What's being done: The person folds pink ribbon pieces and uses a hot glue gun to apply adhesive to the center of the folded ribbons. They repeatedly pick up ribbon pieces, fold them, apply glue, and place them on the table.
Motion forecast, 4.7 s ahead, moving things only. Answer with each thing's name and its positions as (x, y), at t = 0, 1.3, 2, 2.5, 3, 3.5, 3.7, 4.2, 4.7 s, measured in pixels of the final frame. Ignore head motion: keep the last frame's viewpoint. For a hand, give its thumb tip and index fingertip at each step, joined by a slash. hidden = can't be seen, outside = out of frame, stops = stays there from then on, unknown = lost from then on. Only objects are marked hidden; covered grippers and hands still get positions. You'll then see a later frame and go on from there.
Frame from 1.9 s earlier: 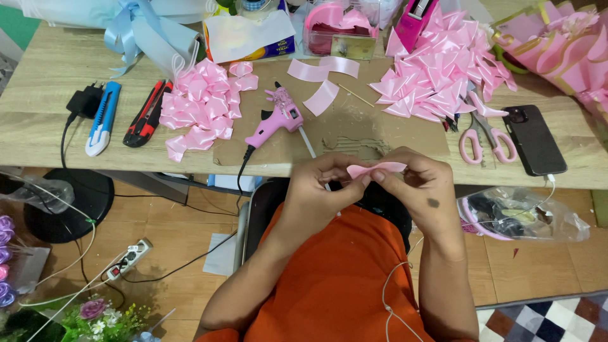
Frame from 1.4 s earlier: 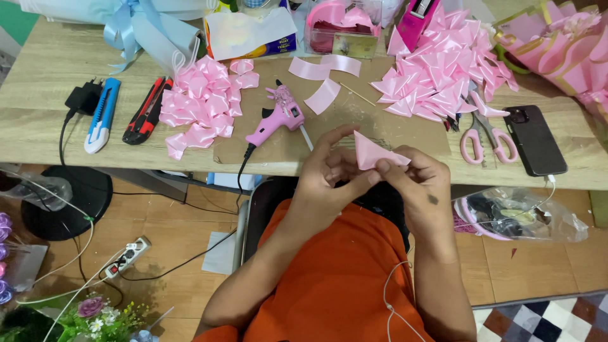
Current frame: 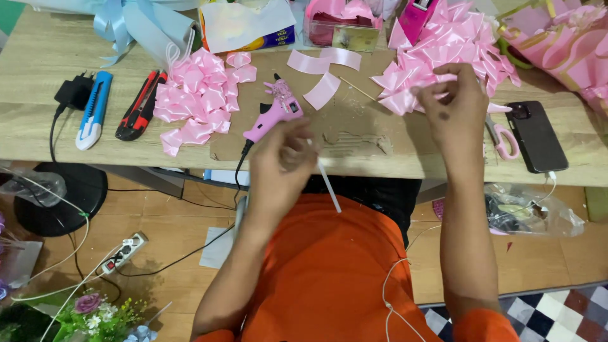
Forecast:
pink hot glue gun: (278, 110) (279, 104) (292, 138) (319, 169) (324, 162) (333, 164) (314, 148) (293, 109) (281, 116)
pink satin ribbon piece: (322, 90) (318, 93) (349, 138) (394, 119) (386, 128) (385, 132) (381, 139) (402, 130) (397, 136)
left hand: (317, 145)/(310, 124) (276, 122)/(259, 95) (347, 154)/(318, 135) (342, 180)/(322, 163) (340, 173)/(320, 168) (347, 176)/(323, 168) (332, 158)/(311, 164) (292, 128)/(283, 82) (368, 158)/(354, 166)
right hand: (413, 88)/(434, 73) (338, 86)/(335, 87) (346, 146)/(335, 130) (372, 146)/(391, 92) (370, 151)/(373, 105) (363, 163)/(374, 92) (368, 165)/(378, 92) (417, 149)/(419, 78) (382, 167)/(409, 94)

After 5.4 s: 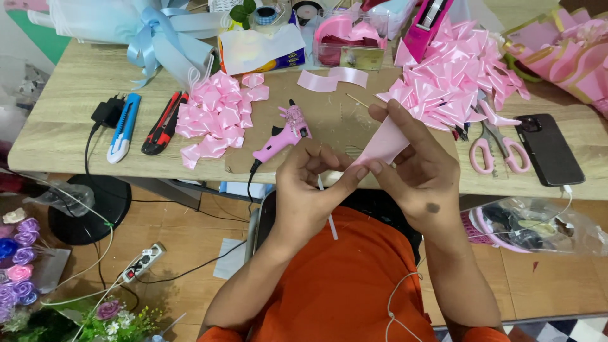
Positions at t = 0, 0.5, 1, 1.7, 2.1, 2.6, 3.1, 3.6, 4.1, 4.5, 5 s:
pink satin ribbon piece: (384, 143) (376, 148) (377, 147) (368, 158) (366, 160) (361, 162) (486, 68) hidden hidden hidden hidden
pink satin ribbon piece: (317, 83) (317, 83) (317, 83) (317, 83) (317, 83) (317, 83) (317, 83) (311, 87) (325, 97) stops
left hand: (362, 170)/(332, 167) (358, 173)/(339, 153) (372, 185)/(364, 145) (371, 172)/(373, 166) (373, 173)/(369, 170) (363, 175)/(358, 172) (336, 167)/(342, 162) (280, 153)/(275, 127) (301, 136)/(291, 139) (310, 136)/(295, 142) (298, 137)/(284, 136)
right hand: (370, 162)/(392, 104) (391, 143)/(412, 100) (398, 141)/(423, 108) (379, 164)/(378, 156) (372, 163)/(374, 162) (383, 162)/(382, 144) (480, 63)/(481, 67) (325, 111)/(326, 113) (387, 119)/(391, 111) (396, 83)/(411, 86) (328, 140)/(324, 115)

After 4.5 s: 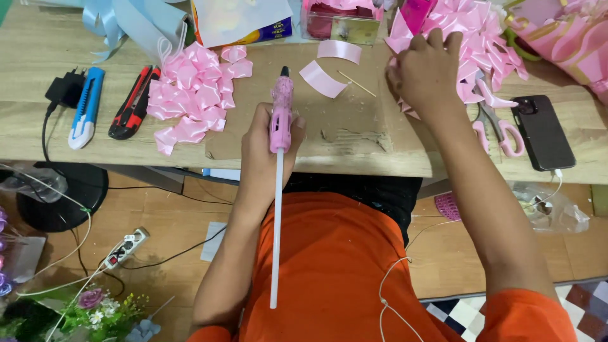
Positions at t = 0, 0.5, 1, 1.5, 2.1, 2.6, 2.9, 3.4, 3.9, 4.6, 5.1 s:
pink hot glue gun: (281, 113) (266, 115) (262, 121) (296, 123) (335, 175) (330, 169) (322, 178) (289, 127) (270, 118) stops
pink satin ribbon piece: hidden (334, 85) (332, 82) (357, 147) (389, 150) (383, 156) (390, 146) (399, 149) (391, 124) (387, 146) (376, 143)
pink satin ribbon piece: hidden (315, 102) (337, 97) stops
left hand: (301, 121)/(284, 127) (288, 122)/(272, 120) (285, 125)/(277, 130) (342, 148)/(317, 139) (342, 166)/(329, 178) (341, 164)/(323, 170) (332, 172)/(309, 176) (299, 148)/(277, 124) (353, 164)/(348, 124) (351, 151)/(337, 143) (347, 152)/(329, 133)
right hand: (393, 59)/(408, 63) (319, 123)/(315, 96) (340, 91)/(352, 88) (340, 175)/(350, 153) (388, 144)/(388, 128) (380, 154)/(382, 133) (389, 151)/(395, 121) (401, 156)/(411, 122) (401, 135)/(416, 105) (360, 154)/(422, 86) (355, 147)/(415, 85)

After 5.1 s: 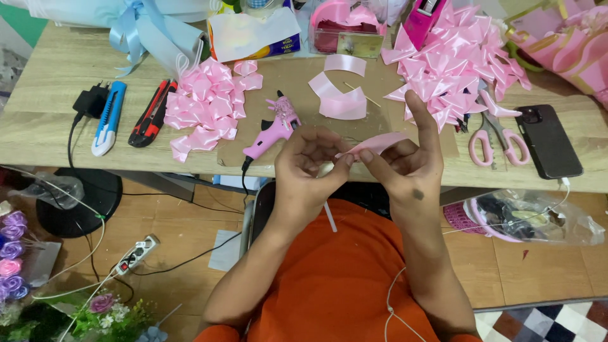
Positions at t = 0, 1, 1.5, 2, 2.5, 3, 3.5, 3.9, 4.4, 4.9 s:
pink hot glue gun: (278, 125) (278, 125) (278, 125) (278, 125) (278, 125) (283, 118) (290, 112) (297, 103) (325, 79) (261, 77)
pink satin ribbon piece: (375, 145) (369, 152) (371, 153) (365, 154) (369, 146) (355, 96) (362, 96) (362, 96) (369, 101) (371, 116)
pink satin ribbon piece: (344, 105) (344, 105) (344, 105) (344, 105) (344, 105) (344, 105) (344, 105) (344, 105) (335, 97) (323, 87)
left hand: (351, 157)/(334, 139) (373, 168)/(369, 168) (385, 166)/(378, 168) (387, 167)/(378, 166) (384, 183)/(377, 165) (281, 142)/(269, 117) (304, 135)/(289, 134) (313, 128)/(301, 127) (350, 99)/(336, 91) (302, 82)/(297, 82)
right hand: (358, 153)/(414, 94) (390, 167)/(393, 151) (389, 153)/(386, 157) (386, 152)/(386, 156) (389, 145)/(390, 148) (351, 96)/(350, 85) (421, 59)/(406, 26) (400, 80)/(385, 71) (355, 105)/(345, 83) (387, 90)/(371, 78)

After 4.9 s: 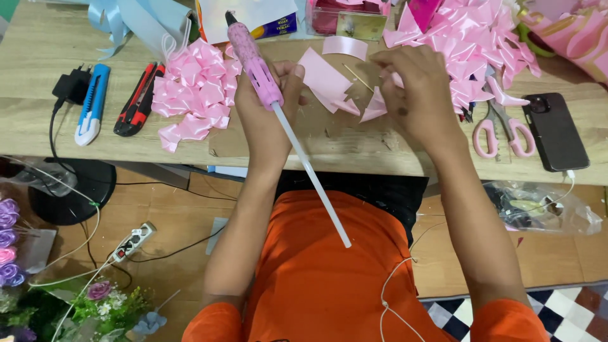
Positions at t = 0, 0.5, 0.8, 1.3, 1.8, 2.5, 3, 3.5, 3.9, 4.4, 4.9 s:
pink hot glue gun: (254, 63) (195, 68) (316, 93) (315, 133) (328, 136) (329, 155) (283, 107) (273, 114) stops
pink satin ribbon piece: (322, 73) (281, 64) (363, 142) (386, 104) (381, 120) (390, 119) (406, 113) (373, 113) (367, 119) (372, 125) (350, 103)
left hand: (299, 68)/(293, 68) (252, 59)/(248, 75) (351, 111)/(337, 112) (333, 142)/(343, 127) (345, 148)/(324, 152) (342, 168)/(323, 162) (276, 132)/(266, 96) (351, 151)/(350, 150) (343, 145)/(306, 136) (346, 148)/(307, 147) (310, 142)/(306, 85)
right hand: (390, 77)/(373, 64) (444, 31)/(446, 19) (359, 124)/(370, 81) (389, 108)/(404, 77) (386, 120)/(391, 84) (396, 121)/(404, 84) (417, 118)/(431, 76) (381, 130)/(402, 87) (363, 147)/(418, 62) (356, 139)/(393, 74) (385, 93)/(377, 101)

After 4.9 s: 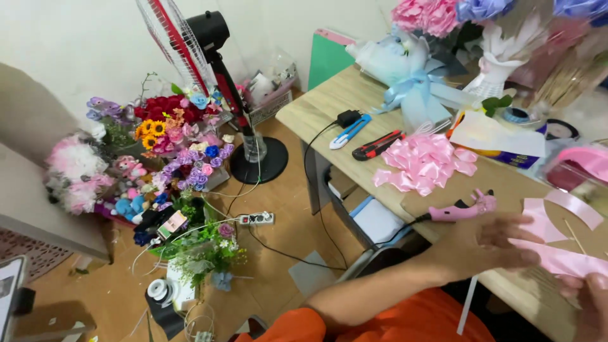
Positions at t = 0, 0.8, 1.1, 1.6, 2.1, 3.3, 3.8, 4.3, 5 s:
pink hot glue gun: (465, 208) (465, 208) (465, 208) (465, 208) (465, 208) (465, 208) (465, 208) (465, 208) (480, 204)
pink satin ribbon piece: (561, 260) (542, 274) (539, 275) (548, 290) (605, 319) hidden hidden hidden hidden
pink satin ribbon piece: (540, 219) (540, 219) (540, 219) (540, 219) (540, 219) (540, 219) (527, 235) (585, 255) (543, 263)
folded pink ribbon petal: hidden hidden hidden hidden (437, 131) (418, 144) stops
left hand: (529, 260)/(534, 222) (554, 288)/(546, 284) (550, 293)/(535, 287) (518, 276)/(519, 257) (429, 131)/(430, 129) (480, 163)/(490, 162) (526, 222)/(508, 201) (572, 220)/(582, 209) (466, 225)/(466, 201)
right hand: (590, 280)/(571, 281) (555, 286)/(552, 282) (557, 287)/(554, 289) (571, 300)/(573, 302) outside outside outside (577, 241)/outside (512, 275)/(540, 251)

